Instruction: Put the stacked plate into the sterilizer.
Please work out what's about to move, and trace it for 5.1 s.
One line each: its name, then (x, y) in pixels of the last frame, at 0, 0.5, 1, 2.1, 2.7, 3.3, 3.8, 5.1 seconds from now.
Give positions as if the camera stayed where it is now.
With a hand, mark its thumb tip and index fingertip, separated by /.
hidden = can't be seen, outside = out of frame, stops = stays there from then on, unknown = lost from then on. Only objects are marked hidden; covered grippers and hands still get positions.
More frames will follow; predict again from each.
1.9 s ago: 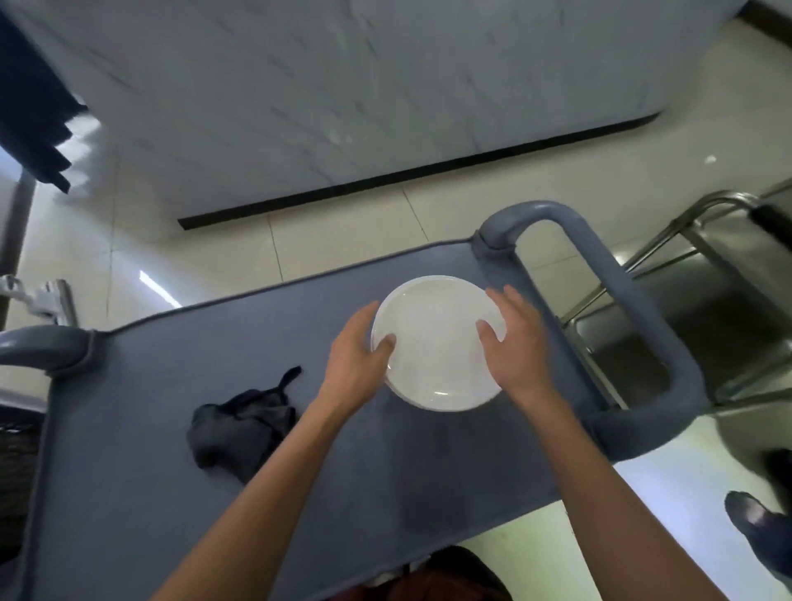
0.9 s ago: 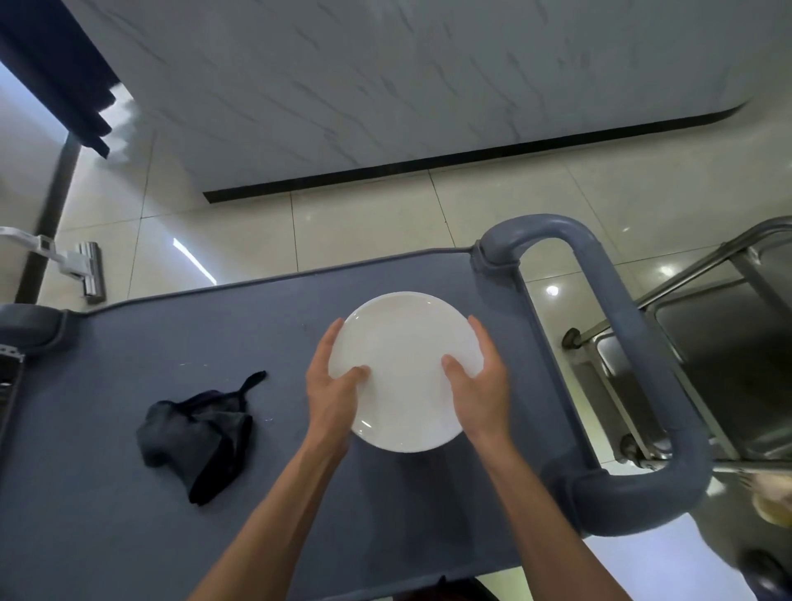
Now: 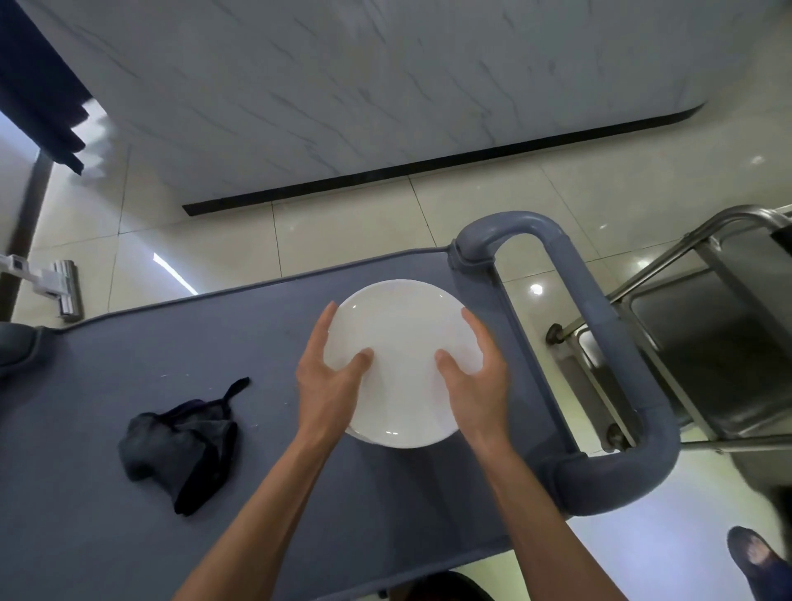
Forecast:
stack of white plates: (402, 362) (408, 435) outside hidden hidden hidden hidden hidden
left hand: (365, 352)/(332, 304) (378, 397)/(369, 342) outside/(493, 564) unknown
right hand: (443, 354)/(464, 312) (454, 416)/(492, 380) outside unknown

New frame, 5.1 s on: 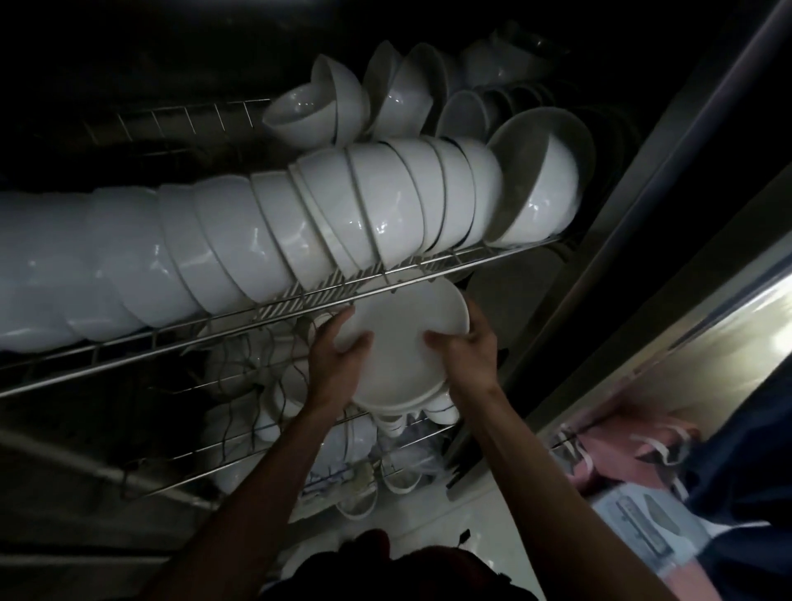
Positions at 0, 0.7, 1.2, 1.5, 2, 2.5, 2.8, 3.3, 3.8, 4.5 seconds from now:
stack of white plates: (401, 342) (427, 315) (426, 317) (421, 320) (413, 319) (410, 318) (408, 318) (407, 321) (422, 310) (422, 310)
left hand: (366, 336)/(356, 315) (426, 351)/(418, 320) (427, 360)/(419, 321) (420, 363)/(415, 322) (411, 366)/(404, 332) (408, 370)/(398, 341) (406, 374)/(398, 343) (412, 370)/(405, 350) (378, 371)/(373, 359) outside
right hand: (427, 343)/(442, 297) (448, 314)/(459, 265) (448, 319)/(458, 264) (448, 323)/(459, 266) (446, 333)/(467, 275) (443, 330)/(468, 275) (444, 328)/(469, 275) (444, 329)/(466, 273) (417, 337)/(405, 296) outside

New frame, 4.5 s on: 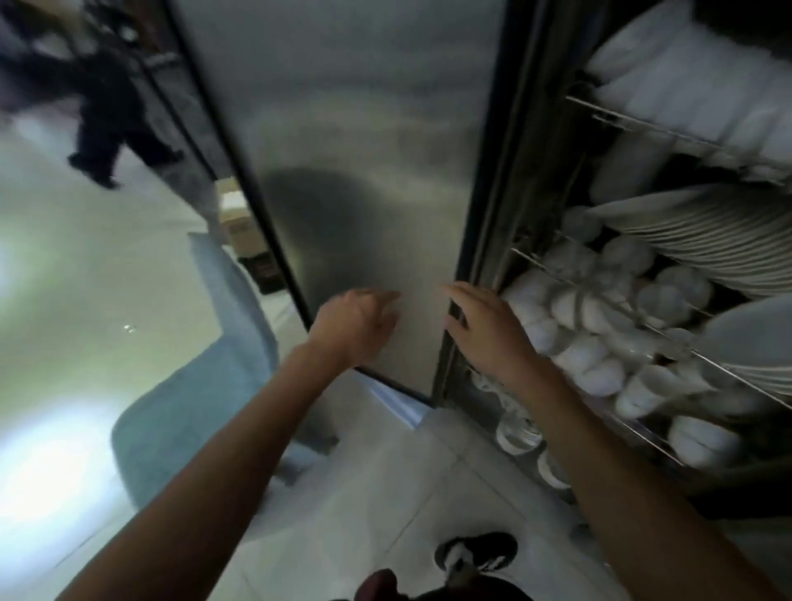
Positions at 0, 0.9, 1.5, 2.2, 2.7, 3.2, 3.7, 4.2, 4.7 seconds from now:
left hand: (396, 311)/(397, 299) outside outside unknown
right hand: (447, 318)/(445, 290) outside outside unknown

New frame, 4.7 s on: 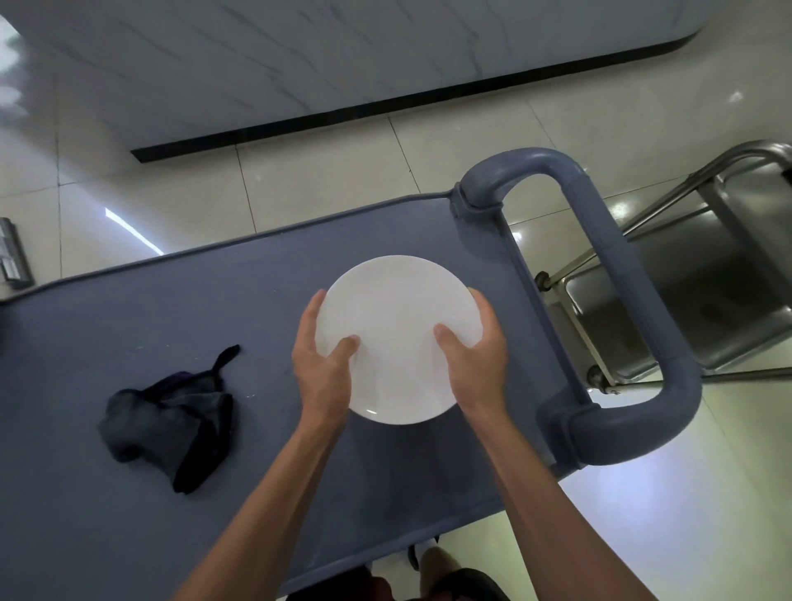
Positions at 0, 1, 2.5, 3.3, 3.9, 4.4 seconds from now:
stack of white plates: (398, 338) (502, 418) outside hidden hidden hidden
left hand: (355, 341)/(325, 293) (480, 406)/(478, 359) unknown
right hand: (443, 328)/(464, 292) (559, 447)/(616, 420) unknown

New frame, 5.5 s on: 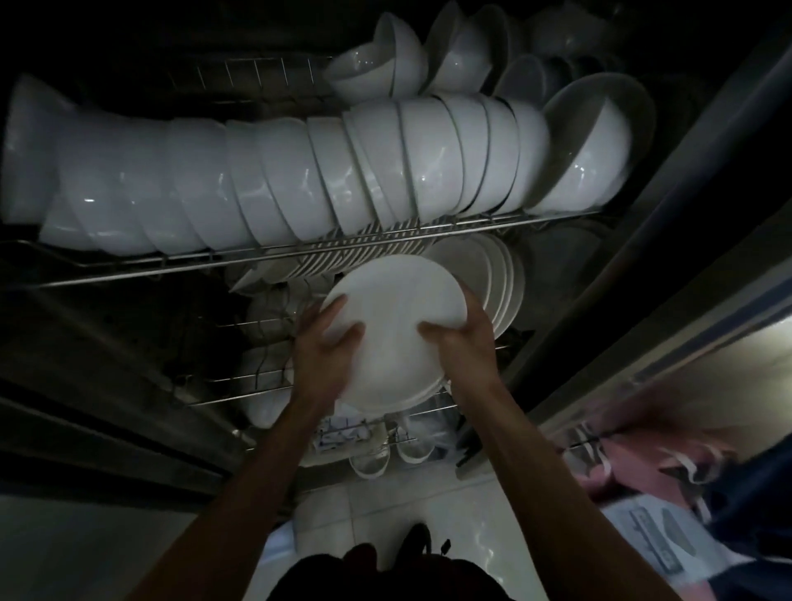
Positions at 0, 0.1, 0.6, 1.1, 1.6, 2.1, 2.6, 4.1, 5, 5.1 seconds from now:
stack of white plates: (394, 332) (399, 325) (411, 291) (408, 286) (402, 287) (398, 287) (408, 290) (404, 504) hidden hidden
left hand: (363, 325)/(348, 301) (368, 319)/(353, 296) (386, 316)/(388, 300) (406, 330)/(401, 307) (392, 332)/(392, 310) (384, 343)/(375, 315) (387, 331)/(379, 313) outside unknown
right hand: (419, 330)/(442, 277) (426, 325)/(444, 272) (435, 292)/(453, 247) (431, 288)/(439, 237) (420, 297)/(430, 243) (408, 304)/(424, 247) (409, 291)/(429, 244) outside unknown

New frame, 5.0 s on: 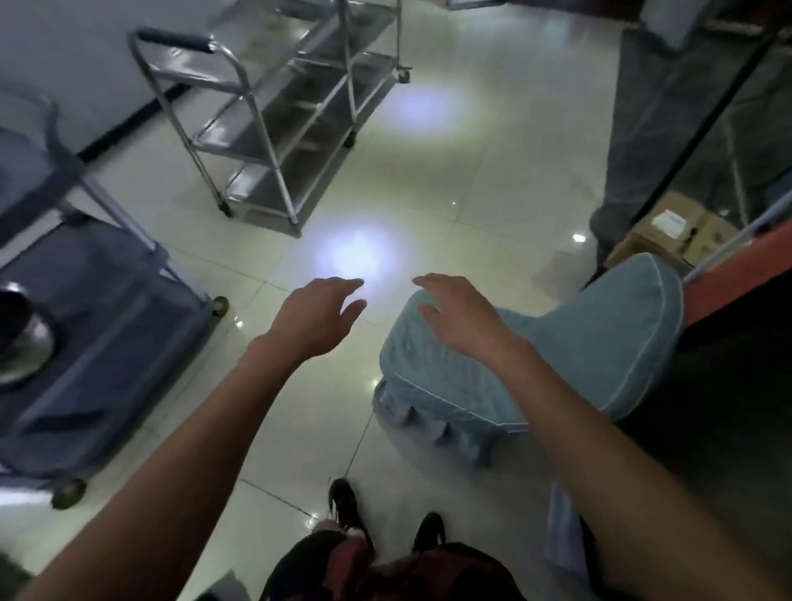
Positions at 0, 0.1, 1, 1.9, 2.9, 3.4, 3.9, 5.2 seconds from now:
white plate: hidden outside outside outside outside outside outside (91, 185)
left hand: (362, 299)/(361, 279) (312, 298)/(310, 280) outside outside outside outside outside (39, 156)/(36, 127)
right hand: (422, 304)/(416, 280) (373, 298)/(368, 274) outside outside outside outside outside (73, 165)/(97, 142)

